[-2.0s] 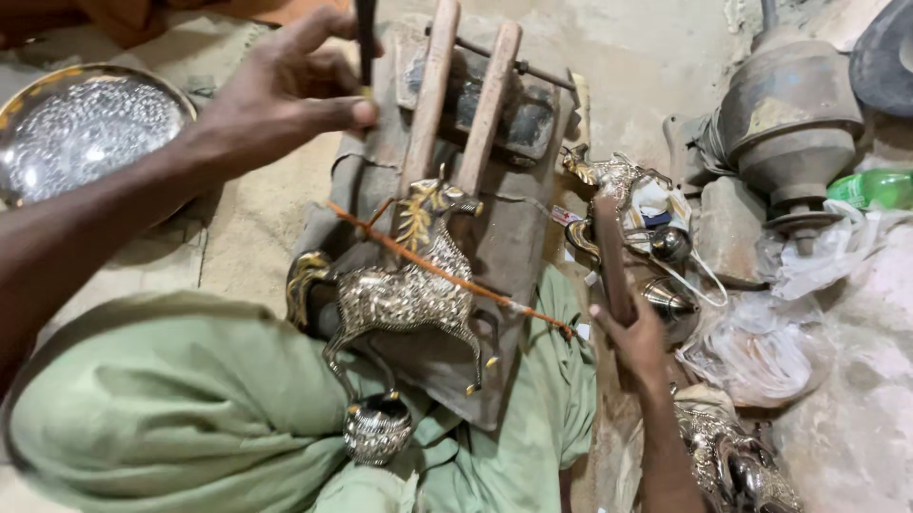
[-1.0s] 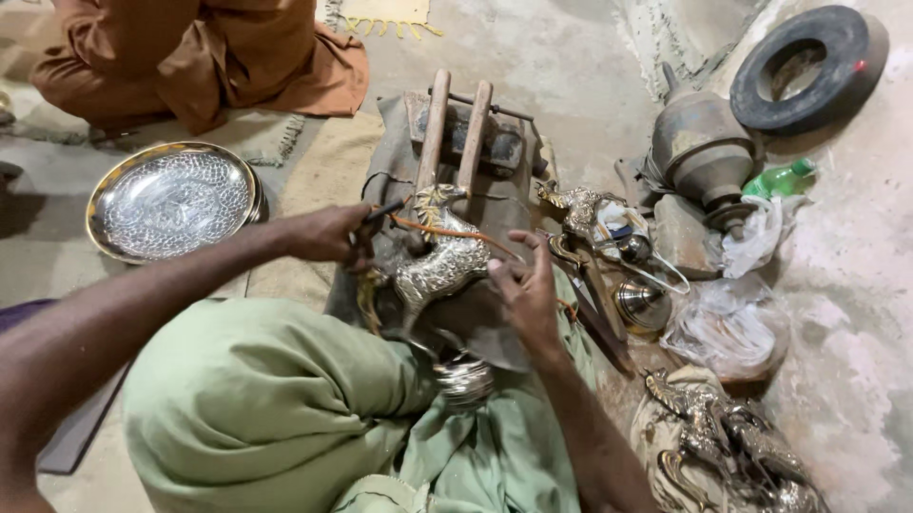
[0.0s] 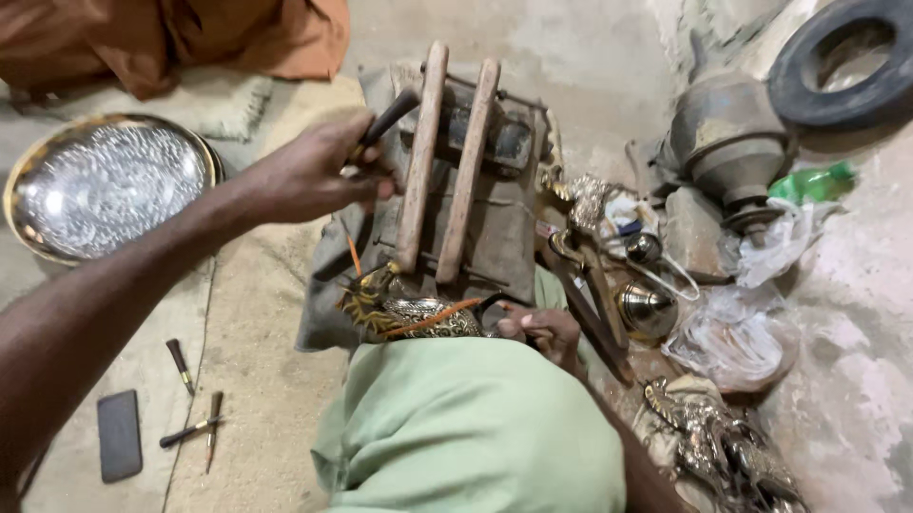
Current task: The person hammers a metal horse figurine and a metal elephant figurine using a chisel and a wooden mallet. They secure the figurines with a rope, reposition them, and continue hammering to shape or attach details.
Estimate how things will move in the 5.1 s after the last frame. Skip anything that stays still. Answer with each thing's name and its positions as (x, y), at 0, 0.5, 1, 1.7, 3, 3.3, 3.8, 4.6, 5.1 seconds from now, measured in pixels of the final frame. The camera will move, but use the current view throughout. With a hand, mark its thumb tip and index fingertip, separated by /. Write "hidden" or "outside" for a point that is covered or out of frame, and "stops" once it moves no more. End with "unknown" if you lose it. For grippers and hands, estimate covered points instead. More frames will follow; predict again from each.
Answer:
black-handled chisel: (382, 125) (473, 215) (528, 240) (529, 297) (526, 308) (529, 316) (529, 318) (522, 310) (516, 307)
wooden mallet stick: (588, 316) (588, 316) (588, 316) (576, 298) (781, 407) (700, 430) (753, 433) (769, 391) (728, 400)
left hand: (394, 185)/(376, 171) (447, 242)/(448, 250) (489, 273)/(519, 258) (489, 314)/(544, 297) (491, 321)/(541, 310) (488, 326)/(551, 314) (487, 332)/(531, 329) (478, 322)/(538, 308) (474, 326)/(540, 310)
right hand: (498, 328)/(529, 313) (586, 285)/(589, 273) (564, 310)/(555, 284) (547, 268)/(575, 253) (638, 416)/(671, 384) (647, 410)/(681, 386) (658, 415)/(680, 409) (636, 391)/(675, 344) (645, 394)/(665, 373)

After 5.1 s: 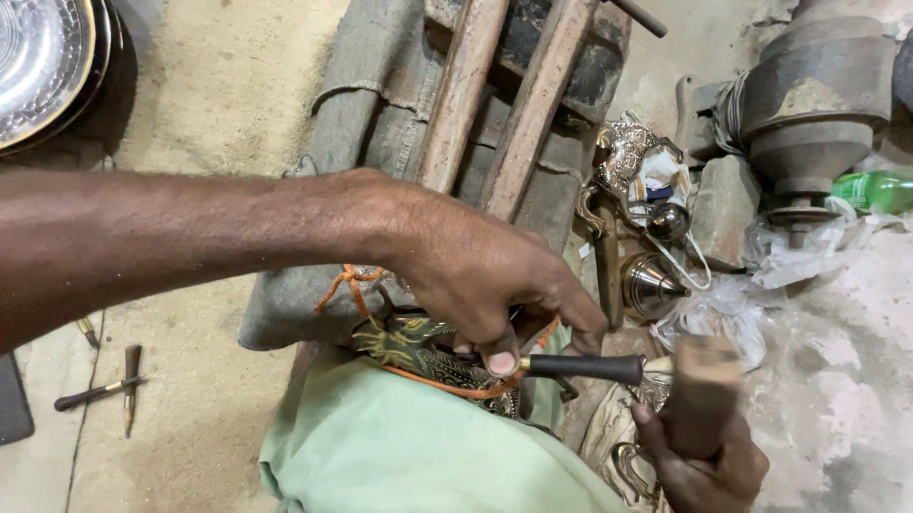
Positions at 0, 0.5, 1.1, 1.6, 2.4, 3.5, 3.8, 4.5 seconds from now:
black-handled chisel: (571, 366) (570, 352) (568, 369) (566, 361) (559, 363) (553, 362) (605, 277) (578, 244)
wooden mallet stick: (702, 399) (780, 395) (737, 406) (760, 435) (725, 441) (639, 403) (675, 378) (757, 242)
left hand: (510, 388)/(600, 371) (522, 387)/(627, 356) (500, 377)/(600, 374) (510, 382)/(601, 358) (491, 349)/(567, 361) (476, 346)/(540, 360) (568, 318)/(662, 294) (511, 293)/(612, 223)
right hand: (647, 413)/(681, 403) (647, 406)/(696, 387) (634, 413)/(690, 386) (621, 427)/(662, 402) (595, 456)/(609, 414) (593, 429)/(627, 401) (594, 420)/(632, 402) (718, 347)/(758, 290)

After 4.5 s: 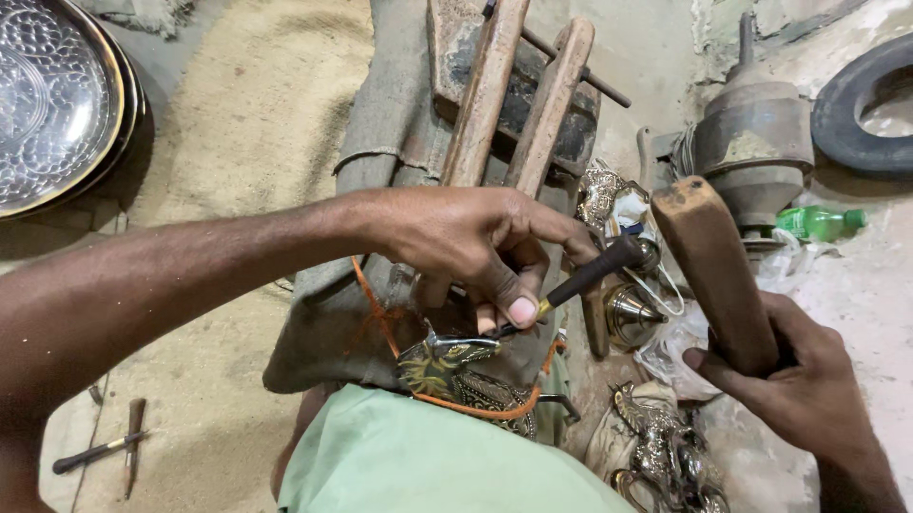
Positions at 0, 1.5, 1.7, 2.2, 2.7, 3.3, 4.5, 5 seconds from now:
black-handled chisel: (578, 282) (580, 291) (578, 290) (571, 290) (548, 284) (575, 254) (581, 314) (575, 311)
wooden mallet stick: (716, 274) (724, 278) (718, 289) (705, 294) (794, 249) (802, 208) (811, 296) (819, 290)
left hand: (527, 326)/(601, 263) (525, 329)/(599, 275) (525, 329)/(593, 278) (516, 327)/(579, 284) (487, 332)/(560, 268) (525, 313)/(575, 222) (519, 338)/(594, 291) (518, 341)/(605, 285)
right hand: (695, 366)/(722, 315) (675, 358)/(706, 339) (673, 360)/(704, 341) (666, 365)/(692, 340) (690, 342)/(720, 321) (738, 303)/(773, 297) (745, 282)/(802, 246) (759, 302)/(812, 259)

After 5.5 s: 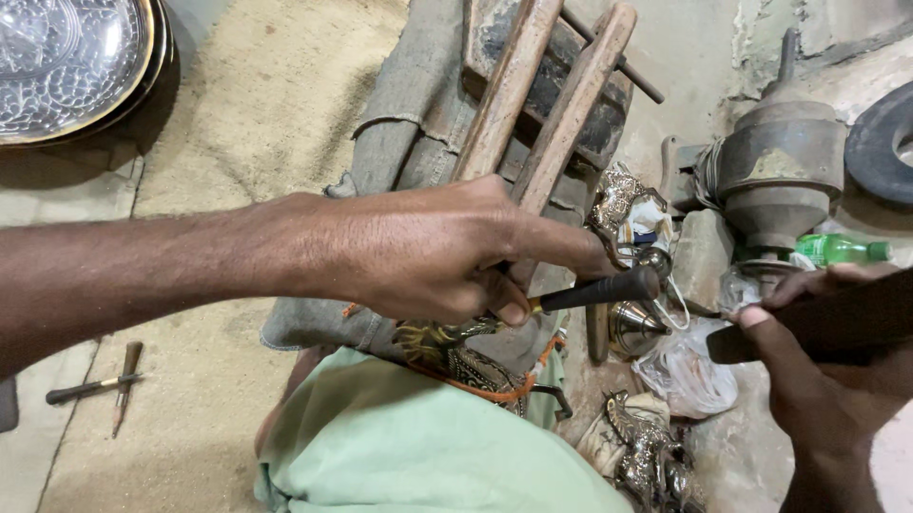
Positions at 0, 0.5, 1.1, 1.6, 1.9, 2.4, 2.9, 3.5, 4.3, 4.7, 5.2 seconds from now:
engraved metal horse figurine: (474, 366) (474, 366) (474, 366) (474, 366) (474, 366) (474, 366) (474, 366) (474, 366) (484, 403) (508, 369) (508, 369)
black-handled chisel: (585, 294) (579, 288) (569, 274) (564, 263) (558, 257) (542, 251) (521, 252) (528, 234) (597, 305) (615, 204) (656, 269)
wooden mallet stick: (825, 322) (819, 265) (804, 268) (791, 213) (680, 240) (783, 186) (805, 191) (612, 363) (592, 360) (640, 327) (695, 293)
left hand: (530, 317)/(615, 273) (505, 294)/(608, 266) (515, 312)/(591, 255) (500, 305)/(567, 238) (522, 317)/(602, 213) (495, 304)/(547, 246) (475, 297)/(529, 240) (527, 313)/(547, 251) (589, 403)/(616, 327) (590, 269)/(616, 220) (614, 311)/(667, 284)
right hand: (763, 319)/(830, 278) (715, 314)/(770, 287) (707, 298)/(768, 265) (683, 301)/(717, 271) (676, 297)/(701, 263) (694, 277)/(739, 257) (706, 285)/(756, 246) (520, 392)/(529, 367) (549, 384)/(544, 360) (590, 375)/(614, 344) (666, 373)/(706, 322)

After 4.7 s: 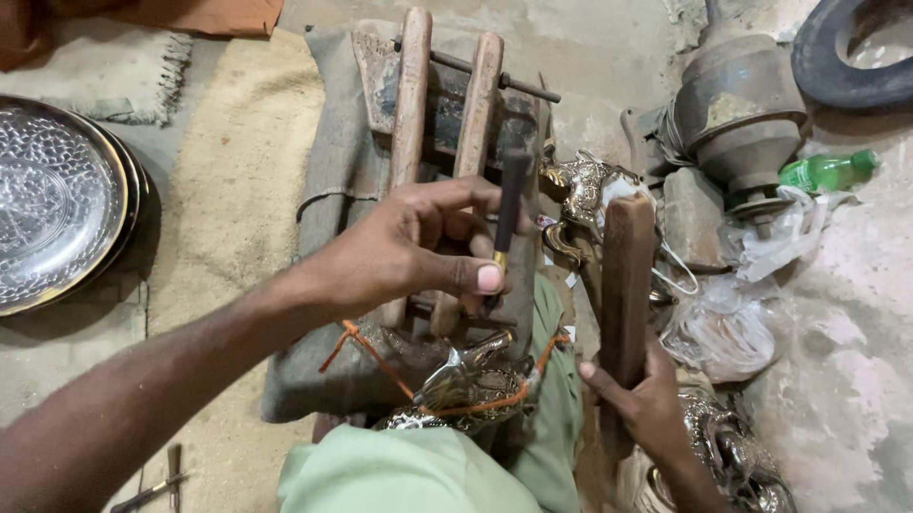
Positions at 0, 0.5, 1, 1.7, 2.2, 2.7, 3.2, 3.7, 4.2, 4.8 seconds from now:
engraved metal horse figurine: (464, 392) (464, 392) (461, 413) (533, 480) (597, 448) (541, 464) (514, 472) (519, 471) (566, 493) (566, 493)
black-handled chisel: (508, 214) (571, 260) (589, 273) (691, 384) (714, 416) (613, 397) (475, 452) (293, 359) (539, 423) (598, 439)
wooden mallet stick: (625, 306) (665, 260) (587, 391) (587, 280) (630, 369) (622, 418) (605, 474) (572, 447) (634, 432) (673, 447)
left hand: (497, 280)/(521, 226) (535, 312)/(594, 269) (546, 298)/(546, 323) (655, 430)/(651, 427) (684, 427)/(666, 440) (595, 417)/(592, 428) (456, 501)/(464, 484) (248, 410)/(236, 407) (557, 469)/(545, 448) (586, 475)/(610, 418)
right hand: (586, 368)/(607, 330) (659, 347)/(686, 285) (539, 460)/(551, 393) (563, 381)/(560, 359) (584, 462)/(598, 421) (539, 462)/(582, 423) (528, 504)/(559, 458) (522, 488)/(564, 466) (614, 503)/(645, 452) (718, 503)/(738, 452)

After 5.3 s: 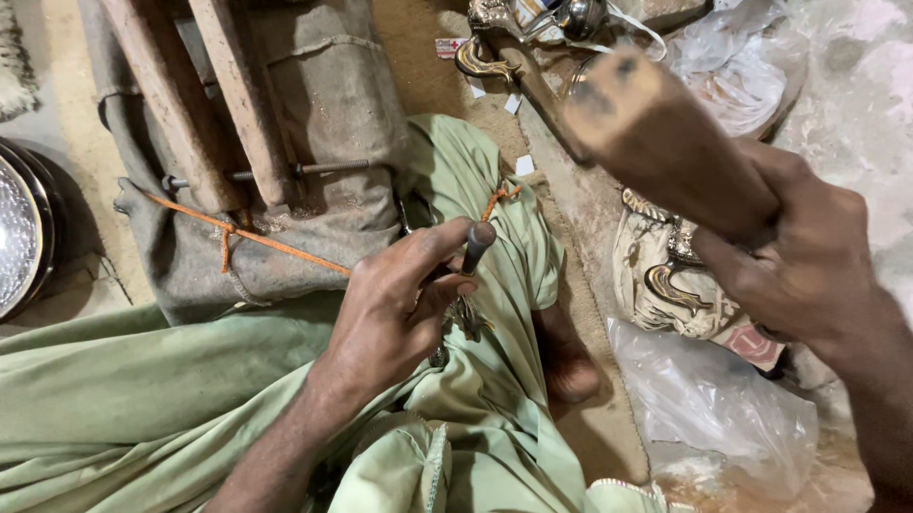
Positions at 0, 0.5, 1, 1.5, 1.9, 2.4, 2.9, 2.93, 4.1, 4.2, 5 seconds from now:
black-handled chisel: (475, 249) (466, 253) (478, 259) (474, 254) (471, 259) (477, 252) (479, 247) (480, 249) (494, 259) (493, 267) (306, 253)
wooden mallet stick: (671, 145) (657, 81) (614, 201) (686, 145) (627, 210) (644, 195) (683, 154) (717, 107) (686, 153) (615, 217) (564, 210)
left hand: (470, 281)/(472, 223) (453, 284)/(464, 235) (457, 277)/(479, 225) (458, 285)/(474, 238) (446, 287)/(477, 239) (465, 285)/(479, 239) (474, 288)/(475, 228) (474, 286)/(476, 227) (485, 298)/(488, 237) (484, 301)/(486, 235) (328, 274)/(337, 279)
right hand: (695, 226)/(721, 144) (723, 214)/(731, 136) (763, 200)/(735, 136) (719, 195)/(742, 139) (744, 224)/(728, 156) (734, 213)/(733, 141) (712, 204)/(746, 135) (724, 209)/(742, 143) (720, 219)/(731, 165) (739, 211)/(732, 176) (571, 267)/(582, 232)

